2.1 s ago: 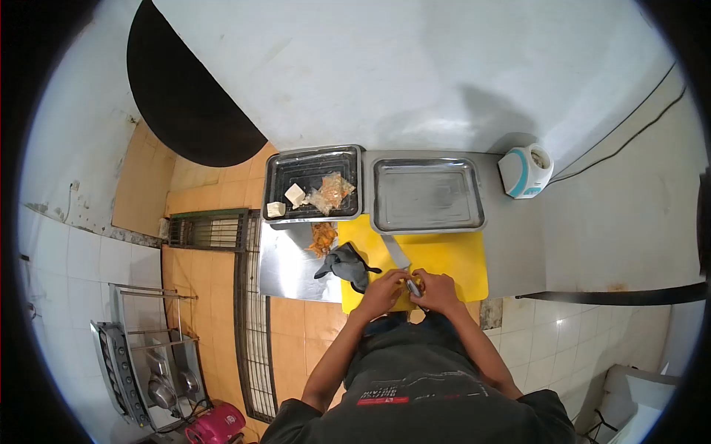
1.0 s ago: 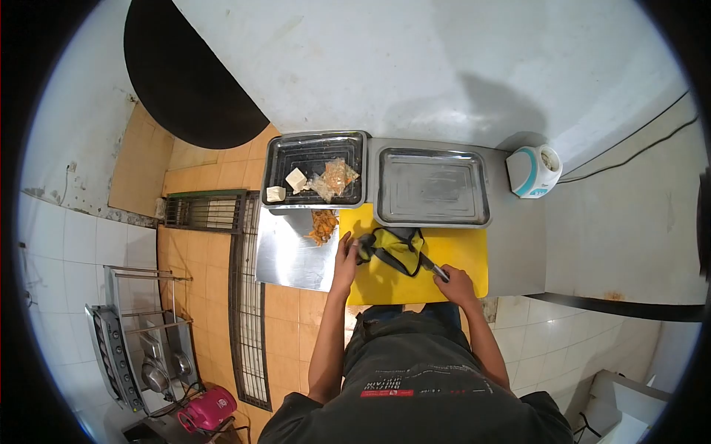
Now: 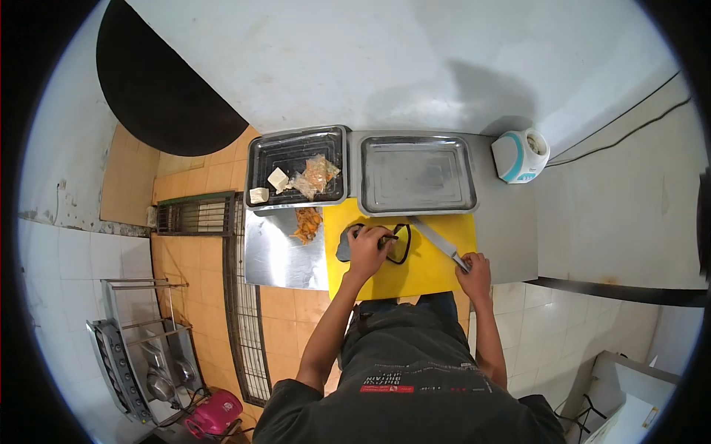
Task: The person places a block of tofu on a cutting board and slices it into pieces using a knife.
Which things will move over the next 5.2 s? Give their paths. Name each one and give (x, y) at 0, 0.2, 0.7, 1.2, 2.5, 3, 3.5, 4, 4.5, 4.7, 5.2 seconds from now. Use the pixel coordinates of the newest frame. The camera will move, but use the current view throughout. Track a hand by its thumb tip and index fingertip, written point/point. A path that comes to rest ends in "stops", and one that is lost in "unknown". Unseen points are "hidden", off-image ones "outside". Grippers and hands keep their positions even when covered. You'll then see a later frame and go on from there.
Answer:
kitchen knife with grey handle: (441, 244) (439, 242) (449, 252) (449, 252) (389, 252) (403, 249) (435, 240) (437, 251) (421, 245) stops
grey and yellow cloth: (375, 243) (379, 245) (396, 248) (512, 225) stops
white tofu block: (278, 179) (278, 179) (278, 179) (278, 179) (284, 177) (324, 200) (401, 255) stops
left hand: (391, 241)/(390, 235) (387, 234)/(387, 233) (358, 235)/(363, 223) (348, 261)/(341, 249) (285, 186)/(282, 167) (331, 209)/(324, 191) (397, 264)/(406, 242) (263, 201)/(249, 201) (324, 194)/(318, 160) (320, 192)/(318, 160) (314, 187)/(304, 164)
right hand: (457, 268)/(464, 259) (449, 261)/(457, 246) (417, 247)/(413, 236) (497, 247)/(510, 242) (405, 284)/(409, 280) (402, 280)/(404, 279) (436, 261)/(441, 268) (449, 272)/(457, 268) (404, 231)/(406, 222) (333, 195)/(328, 170) (321, 186)/(309, 166)

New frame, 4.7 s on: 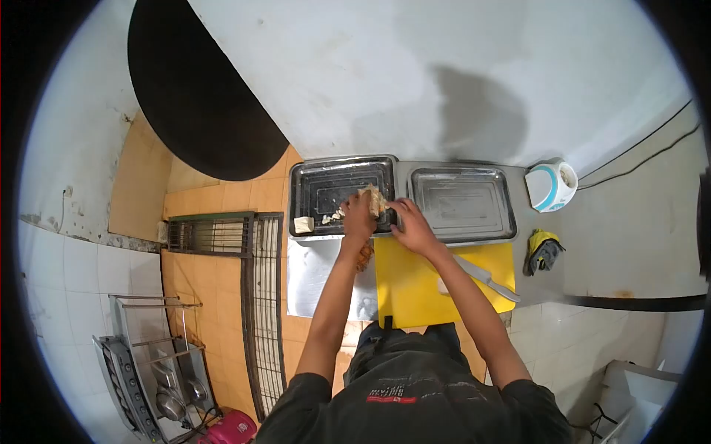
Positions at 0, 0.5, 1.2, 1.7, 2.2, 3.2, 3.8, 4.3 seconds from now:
white tofu block: (442, 286) (442, 286) (442, 286) (442, 286) (442, 286) (442, 286) (484, 266) (493, 272)
white tofu block: (303, 224) (303, 224) (303, 224) (303, 224) (303, 235) (347, 311) (359, 321) (364, 325)
plastic bag of tempeh: (373, 201) (359, 206) (445, 194) (442, 199) stops
dark metal tray: (342, 196) (342, 196) (342, 196) (343, 197) (342, 203) (368, 255) (377, 264) (382, 264)
white tofu crumbs: (331, 218) (331, 218) (331, 218) (331, 218) (334, 223) (373, 282) (383, 291) (388, 292)
left hand: (369, 223)/(368, 191) (363, 217)/(353, 194) (418, 208)/(411, 183) (290, 215)/(283, 210) (288, 219)/(290, 227) (319, 303)/(329, 309) (329, 315)/(338, 322) (336, 320)/(344, 323)
right hand: (391, 229)/(387, 203) (371, 217)/(359, 196) (447, 199)/(451, 181) (392, 227)/(399, 204) (402, 237)/(405, 221) (480, 292)/(488, 269) (476, 277)/(482, 254) (489, 295)/(496, 279)

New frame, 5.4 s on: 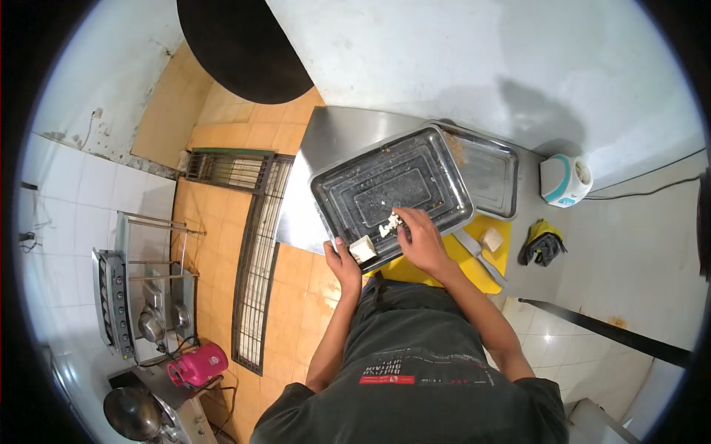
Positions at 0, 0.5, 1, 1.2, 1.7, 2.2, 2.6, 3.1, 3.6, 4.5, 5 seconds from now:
white tofu block: (362, 249) (362, 248) (363, 250) (362, 250) (364, 252) (364, 253) (365, 253) (362, 255) (361, 257) (348, 250) (337, 252)
dark metal tray: (391, 196) (399, 202) (398, 207) (399, 208) (403, 206) (401, 211) (406, 214) (409, 216) (407, 221) (381, 203) (364, 201)
white tofu crumbs: (390, 225) (387, 231) (391, 232) (393, 233) (395, 232) hidden hidden hidden hidden (437, 206) (446, 230)
left hand: (336, 237)/(341, 248) (337, 232)/(343, 242) (339, 233)/(343, 244) (339, 232)/(343, 244) (340, 233)/(343, 248) (341, 232)/(344, 246) (342, 233)/(345, 247) (342, 233)/(346, 245) (341, 235)/(344, 246) (323, 236)/(332, 243) (314, 243)/(323, 250)
right hand: (400, 228)/(396, 209) (397, 225)/(393, 209) (388, 244)/(387, 237) (400, 229)/(394, 219) (402, 229)/(396, 213) (397, 246)/(390, 235) (398, 249)/(390, 243) (417, 249)/(406, 246) (412, 253)/(406, 251) (441, 208)/(436, 201) (464, 227)/(460, 220)

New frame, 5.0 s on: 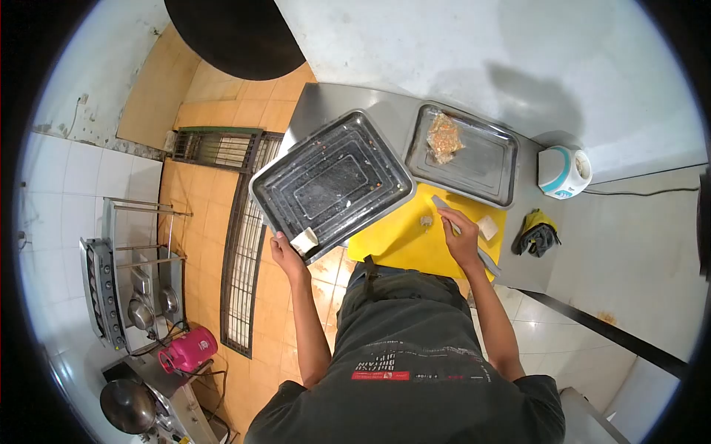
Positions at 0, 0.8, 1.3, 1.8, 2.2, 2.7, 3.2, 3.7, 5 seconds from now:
kitchen knife with grey handle: (468, 234) (468, 234) (468, 234) (468, 234) (468, 234) (468, 234) (468, 234) (468, 234) (491, 250)
white tofu block: (304, 241) (321, 245) (320, 244) (301, 246) (308, 249) (312, 245) (306, 226) (306, 188) (312, 186)
dark metal tray: (332, 185) (359, 195) (349, 195) (317, 189) (329, 193) (341, 187) (318, 169) (323, 141) (322, 142)
left hand: (277, 232)/(287, 240) (293, 227)/(299, 240) (292, 230)/(300, 238) (272, 242)/(283, 246) (278, 240)/(287, 249) (281, 234)/(291, 246) (277, 219)/(287, 227) (281, 183)/(291, 188) (385, 217)/(386, 209)
right hand: (444, 218)/(440, 210) (380, 223)/(371, 220) (380, 203)/(374, 196) (427, 234)/(429, 228) (420, 227)/(421, 220) (375, 223)/(364, 212) (428, 213)/(418, 205) (481, 258)/(481, 249) (481, 266)/(484, 265)

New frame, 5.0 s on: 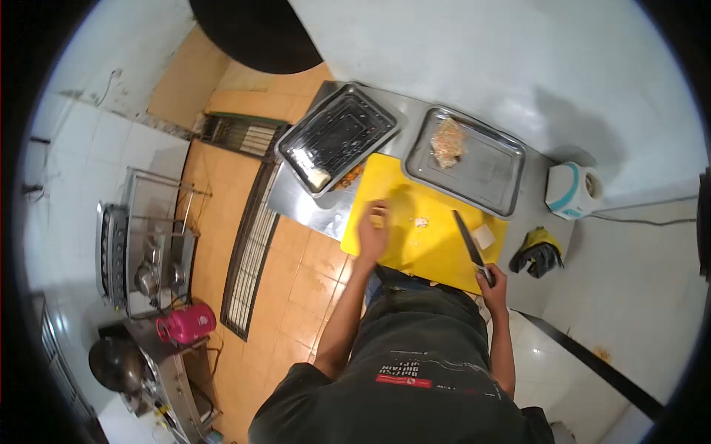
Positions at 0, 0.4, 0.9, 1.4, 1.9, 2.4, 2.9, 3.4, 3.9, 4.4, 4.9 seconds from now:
kitchen knife with grey handle: (472, 250) (514, 242) (516, 248) (470, 222) (461, 217) (504, 214) (511, 233) (478, 228) (419, 218) (408, 226) (402, 225)
white tofu block: (483, 236) (483, 236) (483, 236) (483, 236) (483, 236) (483, 236) (482, 240) (402, 220) (386, 211) stops
left hand: (384, 213)/(385, 205) (485, 267)/(497, 242) (320, 184)/(302, 169) (323, 189)/(321, 179) (318, 182)/(313, 171) (452, 247)/(458, 230) (477, 249)/(485, 226) (405, 232)/(402, 207) (391, 220)/(385, 196) (395, 218)/(390, 201) (393, 211)/(388, 202)
right hand: (474, 273)/(478, 273) (506, 265)/(508, 263) (502, 271)/(503, 271) (460, 247)/(461, 249) (450, 245)/(453, 248) (493, 235)/(494, 239) (497, 256)/(498, 259) (469, 252)/(468, 255) (420, 251)/(425, 248) (411, 260)/(417, 253) (409, 260)/(415, 244)

